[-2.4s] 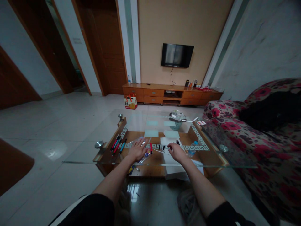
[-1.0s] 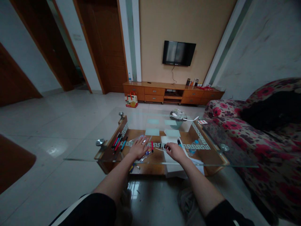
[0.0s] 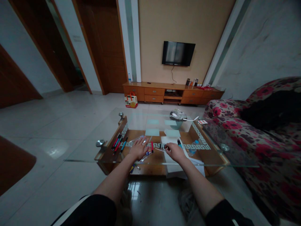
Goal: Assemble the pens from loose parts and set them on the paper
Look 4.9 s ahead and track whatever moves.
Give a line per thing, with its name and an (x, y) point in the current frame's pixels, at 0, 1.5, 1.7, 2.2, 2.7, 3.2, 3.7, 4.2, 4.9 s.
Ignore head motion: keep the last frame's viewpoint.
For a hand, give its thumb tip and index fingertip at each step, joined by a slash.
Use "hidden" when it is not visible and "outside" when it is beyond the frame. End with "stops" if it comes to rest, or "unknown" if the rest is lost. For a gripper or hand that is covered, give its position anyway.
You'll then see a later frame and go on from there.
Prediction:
left hand: (148, 147)/(149, 139) (153, 143)/(156, 139) (161, 148)/(162, 144) (161, 146)/(162, 147) (161, 145)/(162, 146) (161, 145)/(162, 146) (161, 144)/(162, 142) (160, 145)/(162, 137) (154, 149)/(153, 142)
right hand: (167, 149)/(166, 149) (166, 146)/(166, 146) (165, 144)/(164, 145) (164, 144)/(164, 143) (164, 143)/(164, 142) (163, 144)/(163, 143) (162, 145)/(162, 144) (163, 144)/(162, 141) (166, 141)/(166, 140)

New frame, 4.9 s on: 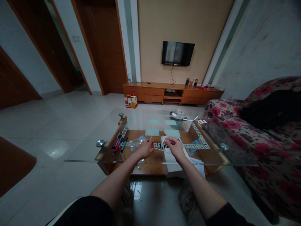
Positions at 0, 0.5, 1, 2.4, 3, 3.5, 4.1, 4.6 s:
red pen barrel: (153, 146) (152, 146) (149, 145) (160, 146) (155, 141) (154, 140) (153, 139) (152, 139)
left hand: (154, 149)/(153, 142) (154, 150)/(154, 139) (148, 146)/(150, 146) (161, 151)/(163, 146) (159, 145)/(158, 142) (158, 143)/(156, 141) (157, 142)/(155, 141) (156, 141)/(154, 140)
right hand: (166, 141)/(166, 140) (166, 141)/(166, 140) (166, 141)/(166, 141) (165, 141)/(165, 141) (170, 150)/(170, 150) (171, 152)/(171, 153) (170, 151)/(169, 152) (169, 146)/(168, 147)

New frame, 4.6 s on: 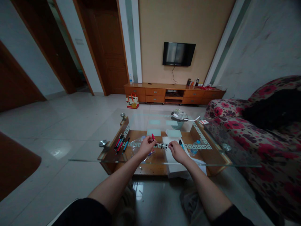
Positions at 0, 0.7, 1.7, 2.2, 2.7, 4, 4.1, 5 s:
red pen barrel: (153, 139) (154, 139) (161, 146) (163, 148) (163, 149) (163, 154) stops
white pen refill: (164, 146) (165, 143) (172, 140) (169, 141) (168, 144) (164, 145) (163, 145) (162, 144)
left hand: (157, 142)/(155, 140) (160, 141)/(157, 140) (163, 151)/(164, 148) (165, 152)/(165, 153) (164, 153)/(163, 155) (166, 156)/(164, 150) (166, 156)/(165, 148) (166, 152)/(166, 145)
right hand: (171, 147)/(170, 147) (169, 143)/(170, 141) (176, 137)/(175, 137) (171, 140)/(169, 142) (169, 142)/(168, 145) (166, 144)/(166, 147) stops

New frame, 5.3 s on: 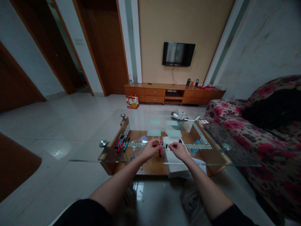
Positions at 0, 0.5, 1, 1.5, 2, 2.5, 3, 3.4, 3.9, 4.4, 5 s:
red pen barrel: (160, 151) (158, 149) (158, 150) (158, 151) (158, 151) (159, 156) stops
white pen refill: (159, 141) (156, 139) (157, 139) (157, 140) (157, 140) (162, 146) stops
left hand: (164, 146)/(162, 143) (161, 144)/(158, 142) (162, 145)/(159, 143) (162, 146)/(160, 143) (162, 146)/(160, 144) (164, 152)/(165, 149) (163, 156)/(167, 152) (163, 157)/(166, 155) (162, 156)/(165, 157) (163, 156)/(165, 146) (164, 156)/(166, 145)
right hand: (169, 146)/(170, 149) (170, 153)/(168, 151) (171, 153)/(168, 151) (170, 154)/(167, 152) (168, 153)/(169, 152) (168, 143)/(170, 142) (168, 143)/(169, 142) (167, 144)/(168, 142) (167, 145)/(167, 142) (165, 147)/(171, 146) (165, 147)/(171, 147)

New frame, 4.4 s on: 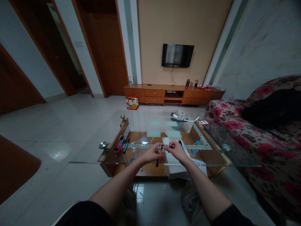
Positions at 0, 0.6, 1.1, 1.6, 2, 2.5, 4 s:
red pen barrel: (159, 159) (159, 160) (159, 158) (157, 152) (155, 152) (154, 152) (158, 159)
white pen refill: (163, 149) (162, 149) (162, 148) (157, 142) (155, 141) (154, 142) (162, 150)
black pen tip section: (162, 147) (162, 147) (162, 147) (162, 147) (162, 147) (162, 148) (168, 142)
left hand: (163, 157)/(164, 147) (164, 157)/(165, 146) (164, 155)/(165, 145) (161, 147)/(158, 139) (158, 146)/(156, 139) (157, 147)/(155, 140) (163, 156)/(164, 150)
right hand: (165, 148)/(171, 147) (165, 148)/(171, 148) (165, 148)/(169, 148) (170, 146)/(170, 144) (166, 149)/(163, 145) (164, 151)/(160, 146) (171, 140)/(171, 138)

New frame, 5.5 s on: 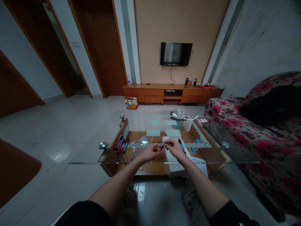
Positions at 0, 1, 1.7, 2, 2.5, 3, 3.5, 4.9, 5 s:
red pen barrel: (157, 153) (159, 150) (158, 150) (159, 149) (158, 149) (158, 150) (159, 150) (163, 150) (162, 147)
left hand: (163, 153)/(162, 149) (162, 151)/(161, 151) (163, 152)/(162, 152) (162, 149)/(161, 152) (163, 152)/(162, 150) (162, 150)/(162, 152) (162, 152)/(160, 156) stops
right hand: (165, 144)/(165, 143) (164, 145)/(166, 147) (164, 145)/(166, 153) (164, 147)/(165, 147) (164, 146)/(166, 152) (164, 148)/(165, 149) (165, 145)/(165, 151) (167, 140)/(165, 143) (168, 140)/(166, 142)

